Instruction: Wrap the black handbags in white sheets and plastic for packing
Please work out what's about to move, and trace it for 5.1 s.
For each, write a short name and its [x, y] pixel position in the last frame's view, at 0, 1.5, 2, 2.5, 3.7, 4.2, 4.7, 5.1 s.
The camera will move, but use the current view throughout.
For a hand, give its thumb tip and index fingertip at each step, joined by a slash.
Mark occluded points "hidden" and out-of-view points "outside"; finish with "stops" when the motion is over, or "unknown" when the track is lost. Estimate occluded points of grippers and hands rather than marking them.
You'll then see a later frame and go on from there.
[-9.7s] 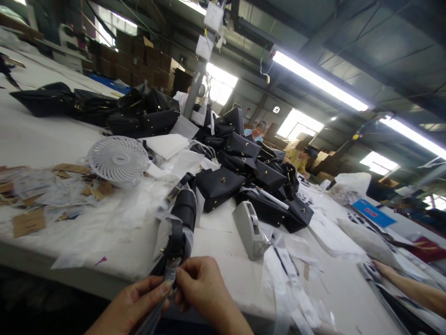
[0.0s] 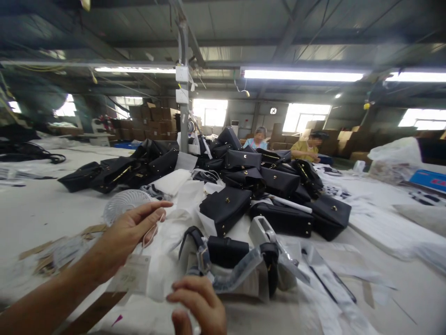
brown paper hang tag with white string: [130, 275] [193, 288] [201, 274] [188, 269] hidden hidden hidden hidden
left hand: [169, 209]/[170, 205] [177, 253]/[182, 240] [149, 245]/[151, 217] [166, 243]/[172, 235] [182, 270]/[188, 276] [195, 242]/[205, 237] [197, 237]/[203, 234] [202, 226]/[204, 233]
right hand: [162, 312]/[161, 295] [209, 269]/[202, 271] [212, 270]/[205, 272] [215, 263]/[209, 259] [190, 280]/[191, 297] [190, 276]/[189, 287] [192, 242]/[191, 253] [198, 233]/[198, 239]

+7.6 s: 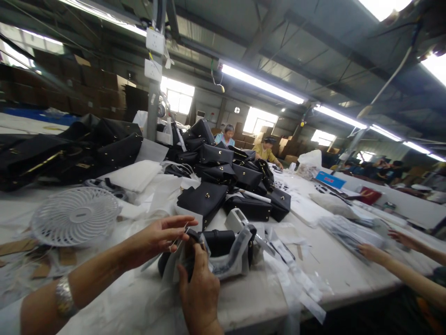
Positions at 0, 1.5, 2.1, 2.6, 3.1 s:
black handbag rolled in white sheet with plastic-covered strap: [215, 249] [204, 257] [204, 257] [208, 253] [218, 259]
brown paper hang tag with white string: [184, 254] [186, 239] [189, 222] [139, 244] [150, 264]
left hand: [189, 231]/[195, 220] [185, 248]/[199, 205] [184, 219]/[181, 208] [137, 235]/[131, 229] [128, 271]/[123, 259]
right hand: [184, 268]/[193, 244] [191, 238]/[199, 207] [200, 233]/[198, 222] [198, 271]/[200, 248] [214, 276]/[210, 256]

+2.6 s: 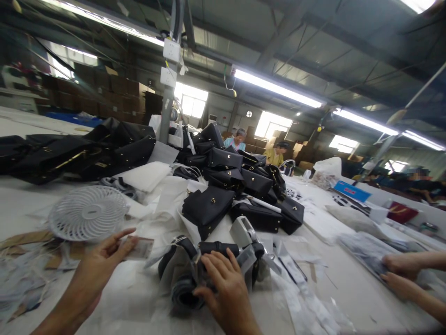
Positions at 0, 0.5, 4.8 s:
black handbag rolled in white sheet with plastic-covered strap: [208, 265] [217, 272] [355, 273]
brown paper hang tag with white string: [140, 248] [149, 269] hidden
left hand: [138, 239]/[134, 231] [127, 274]/[125, 260] unknown
right hand: [197, 284]/[200, 258] [213, 291]/[210, 268] [364, 256]/[365, 246]

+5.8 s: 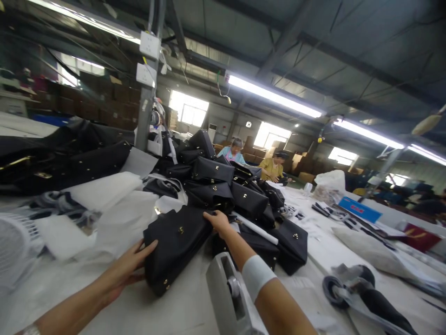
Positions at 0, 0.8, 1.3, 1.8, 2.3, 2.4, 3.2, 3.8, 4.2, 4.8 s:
black handbag with gold clasp: [178, 242] outside outside outside outside outside outside outside outside outside
left hand: [159, 237]/[155, 238] outside/[86, 286] unknown
right hand: [204, 212]/[208, 212] outside outside outside outside outside outside outside outside outside/[128, 334]

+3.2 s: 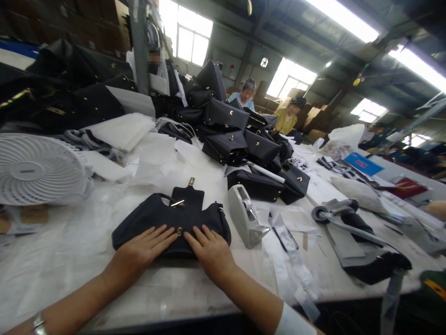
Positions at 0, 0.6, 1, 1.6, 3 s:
black handbag with gold clasp: [174, 228] [173, 237] [179, 234] stops
white wrapping sheet: [122, 130] [122, 130] [122, 130] [122, 130] [215, 132]
left hand: [155, 248]/[177, 237] [149, 259]/[182, 250] [165, 276]/[186, 263] [170, 284]/[187, 260] [177, 119]/[184, 111]
right hand: [196, 247]/[184, 234] [203, 257]/[192, 244] [196, 249]/[194, 228] [180, 248]/[178, 223] unknown

